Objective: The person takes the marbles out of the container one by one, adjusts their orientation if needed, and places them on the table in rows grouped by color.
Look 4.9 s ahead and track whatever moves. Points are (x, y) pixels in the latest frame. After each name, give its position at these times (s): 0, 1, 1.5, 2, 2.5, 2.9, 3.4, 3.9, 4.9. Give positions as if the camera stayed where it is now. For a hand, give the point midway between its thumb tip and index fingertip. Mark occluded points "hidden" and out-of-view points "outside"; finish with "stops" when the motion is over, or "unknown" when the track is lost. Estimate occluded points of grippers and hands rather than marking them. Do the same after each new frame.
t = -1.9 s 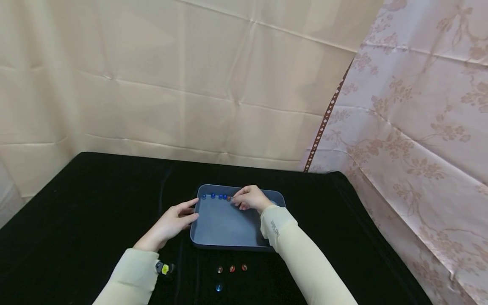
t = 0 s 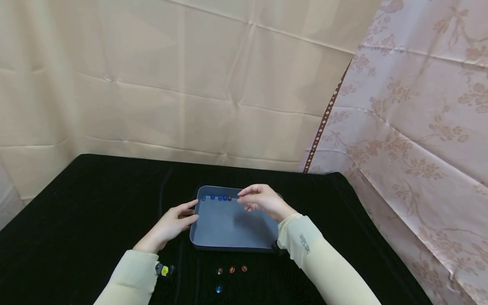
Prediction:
red swirl glass marble: (239, 198) (238, 218) (242, 231) (246, 243) (249, 258) (253, 266) (256, 266) stops
right hand: (239, 198) (237, 219) (241, 232) (246, 244) (249, 259) (253, 267) (256, 266) stops

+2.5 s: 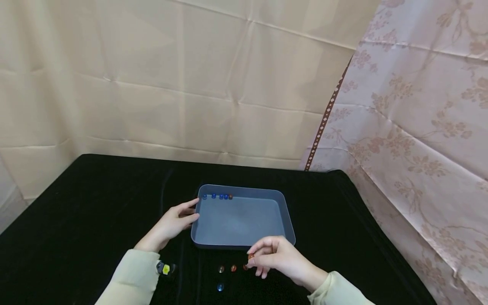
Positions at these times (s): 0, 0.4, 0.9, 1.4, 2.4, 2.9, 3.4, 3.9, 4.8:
red swirl glass marble: (250, 257) (254, 265) (257, 265) (259, 264) (259, 263) (259, 265) stops
right hand: (250, 258) (254, 266) (257, 265) (259, 264) (259, 265) (259, 267) stops

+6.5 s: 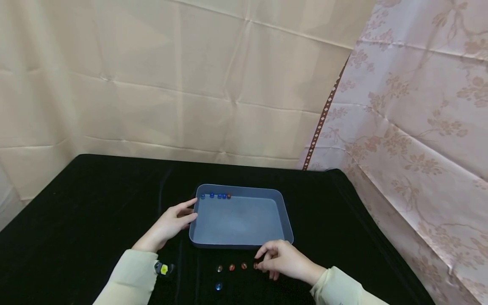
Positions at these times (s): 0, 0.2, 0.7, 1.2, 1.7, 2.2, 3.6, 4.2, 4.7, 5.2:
right hand: (258, 262) (258, 258) (257, 241) (254, 228) (250, 219) (246, 213) (235, 196) (235, 197) (233, 198) (231, 198)

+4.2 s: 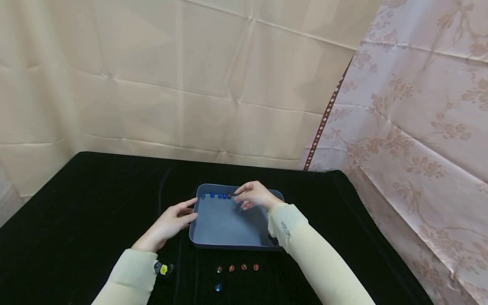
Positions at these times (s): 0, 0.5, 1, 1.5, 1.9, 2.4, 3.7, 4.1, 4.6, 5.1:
red swirl glass marble: (229, 197) (229, 197) (229, 197) (229, 197) (229, 198) (228, 198) (231, 198) (235, 194) (240, 191) (241, 193)

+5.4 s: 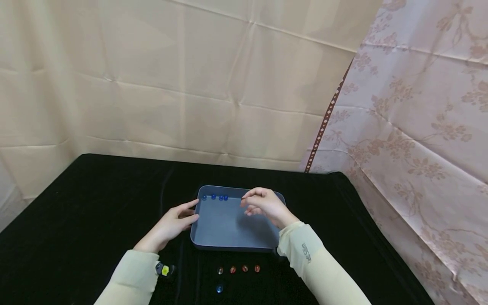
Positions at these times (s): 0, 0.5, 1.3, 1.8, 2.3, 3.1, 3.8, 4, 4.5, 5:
red swirl glass marble: (243, 199) (245, 204) (253, 213) (255, 223) (258, 236) (266, 250) (272, 258) (273, 260) (272, 263) (270, 265)
right hand: (244, 199) (246, 205) (255, 214) (256, 223) (258, 236) (267, 252) (272, 258) (273, 260) (272, 264) (271, 268)

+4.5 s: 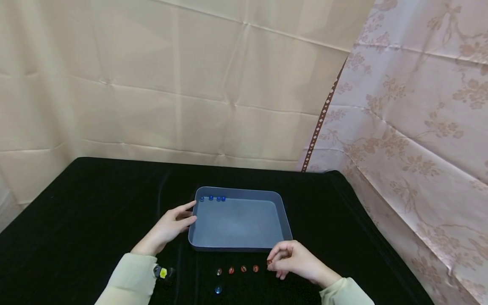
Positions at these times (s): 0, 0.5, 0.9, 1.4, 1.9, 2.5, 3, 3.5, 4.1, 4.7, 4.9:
right hand: (270, 264) (269, 268) (268, 268) (266, 268) (265, 269) (265, 267) (264, 260) (262, 246) (255, 226) (244, 206) (241, 202)

